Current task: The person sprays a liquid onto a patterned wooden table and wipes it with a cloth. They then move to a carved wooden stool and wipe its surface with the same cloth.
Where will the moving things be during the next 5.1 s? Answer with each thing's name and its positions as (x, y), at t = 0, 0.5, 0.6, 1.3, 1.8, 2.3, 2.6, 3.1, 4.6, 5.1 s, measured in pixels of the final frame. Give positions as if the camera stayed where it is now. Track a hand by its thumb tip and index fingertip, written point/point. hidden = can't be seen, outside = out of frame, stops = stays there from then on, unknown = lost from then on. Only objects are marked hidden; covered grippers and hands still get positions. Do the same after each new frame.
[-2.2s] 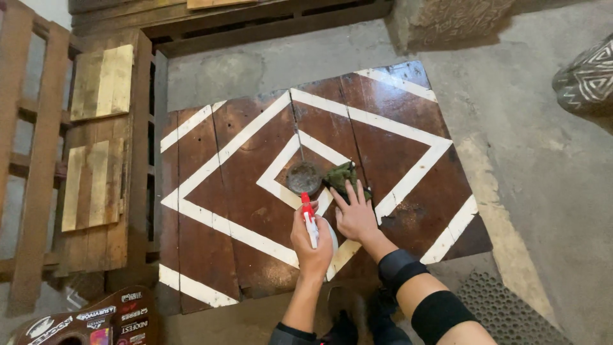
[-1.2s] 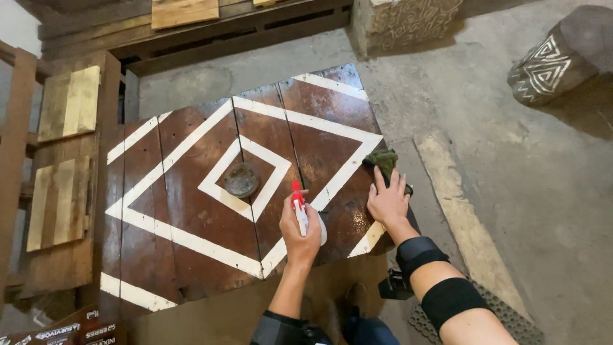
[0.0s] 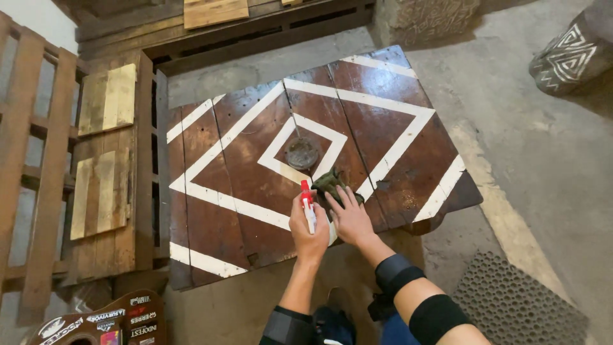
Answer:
white spray bottle with red nozzle: (311, 213) (364, 209) (375, 207) (395, 211) (327, 233) (305, 239) (320, 237) (379, 226) (411, 207) (471, 196)
dark green cloth: (331, 185) (373, 174) (380, 174) (447, 170) (381, 183) (327, 202) (331, 208) (390, 201) (449, 191) (485, 182)
left hand: (315, 205)/(312, 191) (367, 199)/(366, 186) (378, 197)/(377, 184) (398, 202)/(395, 189) (328, 222)/(326, 208) (307, 230)/(304, 216) (322, 229)/(319, 214) (381, 217)/(380, 203) (420, 196)/(422, 184) (480, 188)/(485, 171)
right hand: (332, 213)/(328, 192) (382, 199)/(377, 177) (388, 199)/(382, 177) (435, 190)/(444, 173) (372, 208)/(375, 186) (330, 233)/(323, 211) (340, 238)/(327, 221) (407, 233)/(393, 213) (459, 195)/(452, 191) (493, 190)/(481, 182)

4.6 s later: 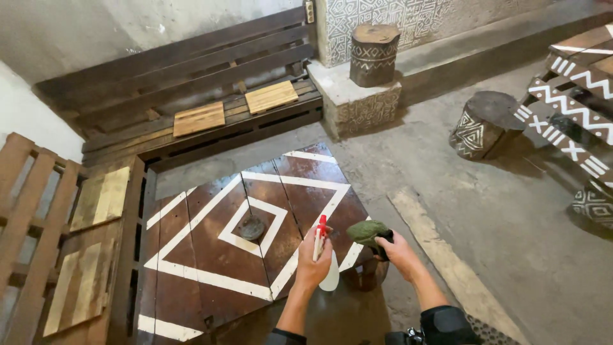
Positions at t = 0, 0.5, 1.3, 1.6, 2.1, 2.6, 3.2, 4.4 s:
white spray bottle with red nozzle: (322, 249) (368, 236) (400, 194) (386, 159) (387, 131) (397, 84) (377, 65) (369, 37)
dark green cloth: (370, 235) (388, 223) (416, 177) (399, 143) (402, 114) (413, 73) (398, 64) (389, 20)
left hand: (327, 239)/(328, 230) (374, 228)/(374, 215) (406, 187)/(400, 172) (393, 154)/(390, 144) (397, 124)/(392, 118) (404, 78)/(401, 72) (383, 60)/(379, 53) (375, 31)/(370, 32)
right hand: (377, 237)/(374, 235) (394, 230)/(387, 224) (415, 178)/(411, 176) (403, 142)/(397, 140) (408, 112)/(402, 110) (415, 72)/(409, 69) (399, 63)/(399, 64) (391, 18)/(392, 18)

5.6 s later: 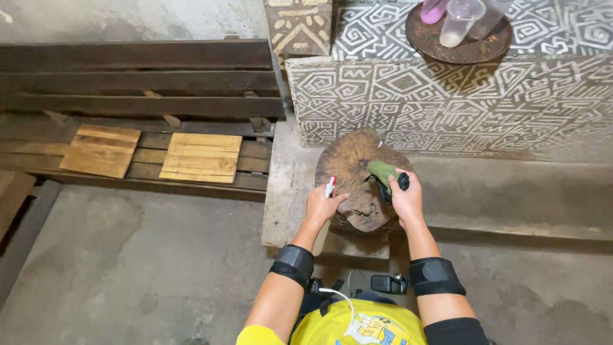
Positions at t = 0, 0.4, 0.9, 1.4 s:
white spray bottle with red nozzle: (327, 201) (321, 188) (315, 170) (324, 140)
dark green cloth: (385, 177) (370, 152) (364, 156) (366, 136)
left hand: (348, 196)/(330, 200) (341, 181)/(326, 177) (333, 160)/(320, 158) (340, 129)/(327, 127)
right hand: (390, 178)/(396, 172) (376, 151)/(378, 145) (360, 171)/(366, 151) (356, 148)/(369, 131)

